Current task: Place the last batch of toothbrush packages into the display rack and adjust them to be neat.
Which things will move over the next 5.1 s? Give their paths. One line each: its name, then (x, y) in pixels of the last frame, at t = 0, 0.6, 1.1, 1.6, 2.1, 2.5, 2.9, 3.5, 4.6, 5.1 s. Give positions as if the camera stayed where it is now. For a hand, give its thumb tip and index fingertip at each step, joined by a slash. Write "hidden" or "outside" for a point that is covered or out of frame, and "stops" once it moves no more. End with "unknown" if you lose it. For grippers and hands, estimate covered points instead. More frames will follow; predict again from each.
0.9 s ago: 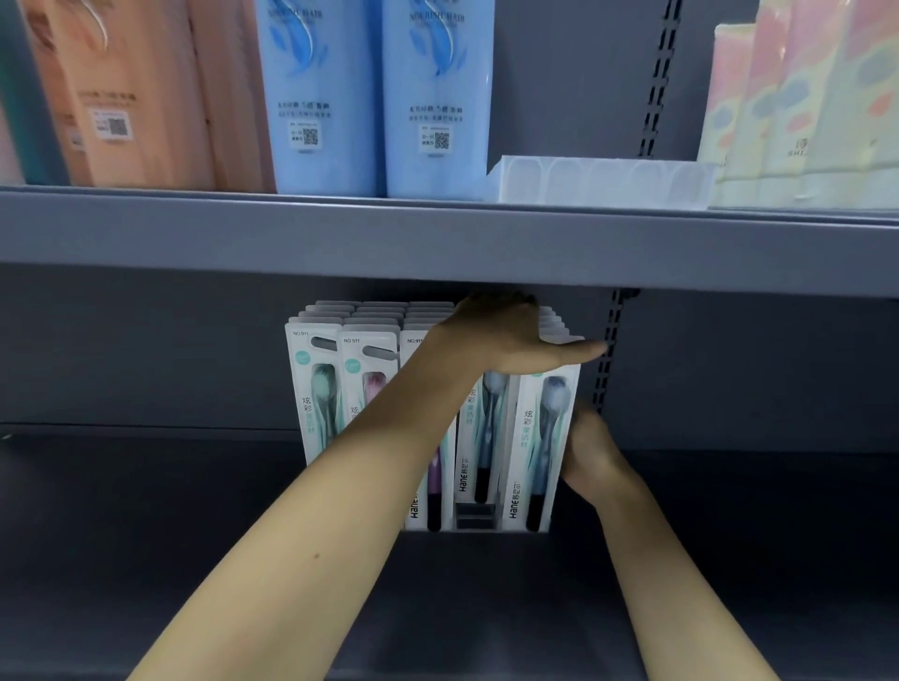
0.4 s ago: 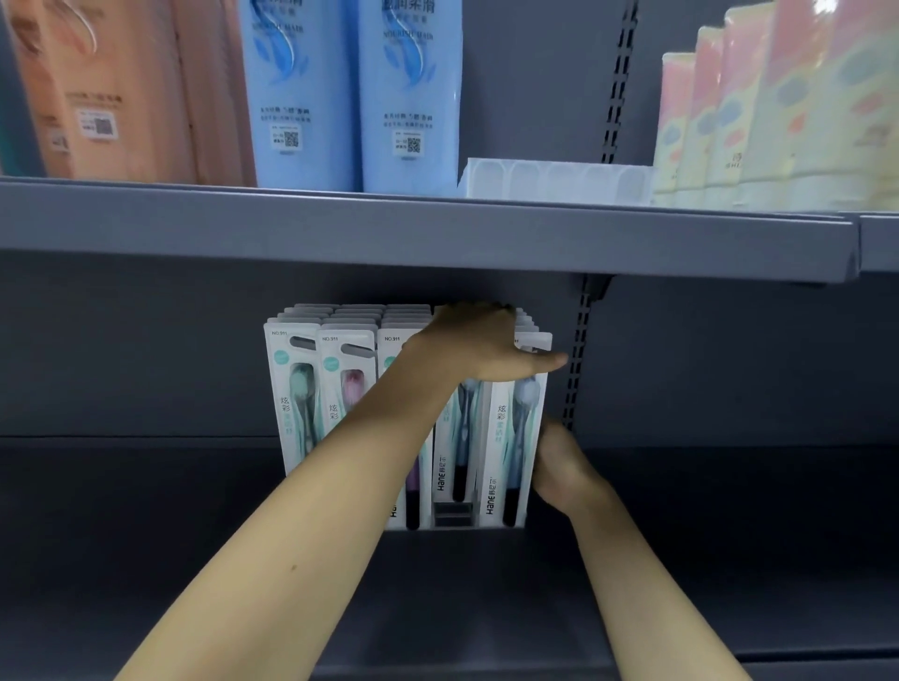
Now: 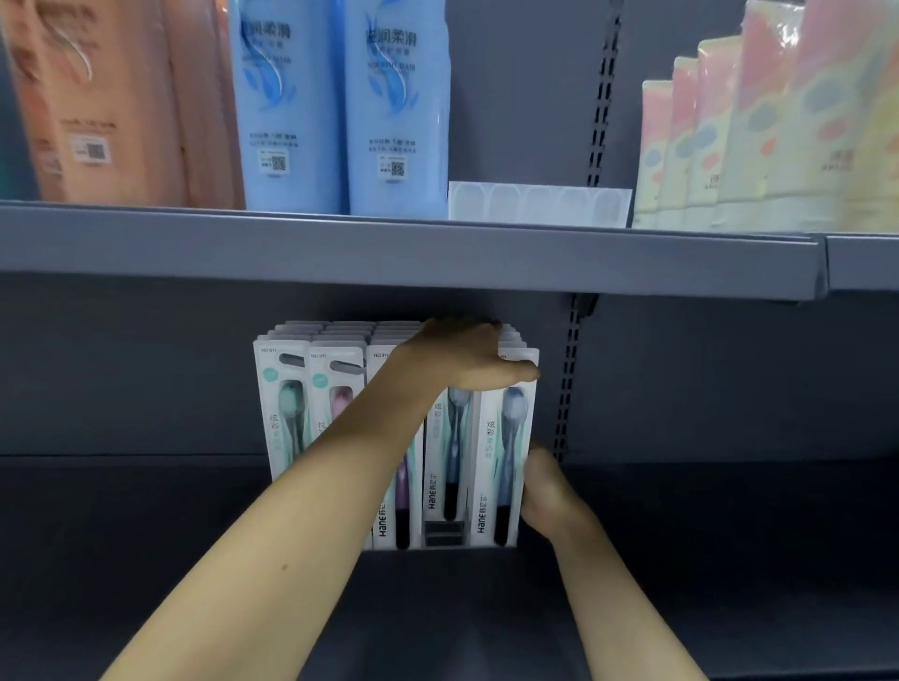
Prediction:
row of blue toothbrush packages: (504, 442) (500, 442) (501, 442) (499, 443) (498, 443) (500, 442) (501, 443) (500, 444) (492, 447) (472, 437)
left hand: (537, 364)/(503, 330) (524, 363)/(508, 327) (526, 371)/(510, 336) (517, 372)/(493, 344) (507, 389)/(493, 346) (507, 378)/(473, 318) (485, 386)/(454, 336) (482, 345)/(465, 312) (374, 311)/(373, 318) (335, 305)/(345, 303)
right hand: (514, 440)/(479, 450) (521, 352)/(484, 348) (519, 322)/(497, 336) (514, 339)/(508, 336) (502, 353)/(495, 358) (509, 327)/(521, 307) (513, 334)/(509, 336) (495, 331)/(490, 336) (416, 325)/(410, 316) (401, 333)/(395, 328)

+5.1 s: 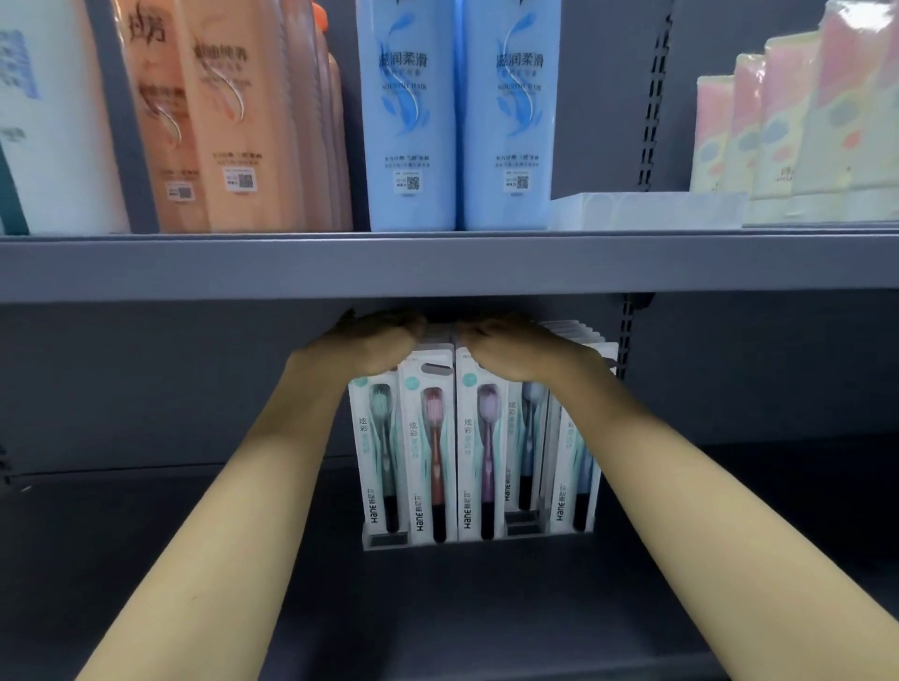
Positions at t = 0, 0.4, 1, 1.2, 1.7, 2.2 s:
left hand: (418, 313)/(417, 310) (364, 331)/(364, 316) (361, 331)/(385, 349) (362, 329)/(401, 352) (327, 320)/(406, 347) (336, 301)/(371, 328)
right hand: (480, 336)/(468, 331) (432, 349)/(432, 331) (426, 337)/(421, 335) (420, 334)/(421, 331) (403, 331)/(407, 332) (394, 330)/(389, 315)

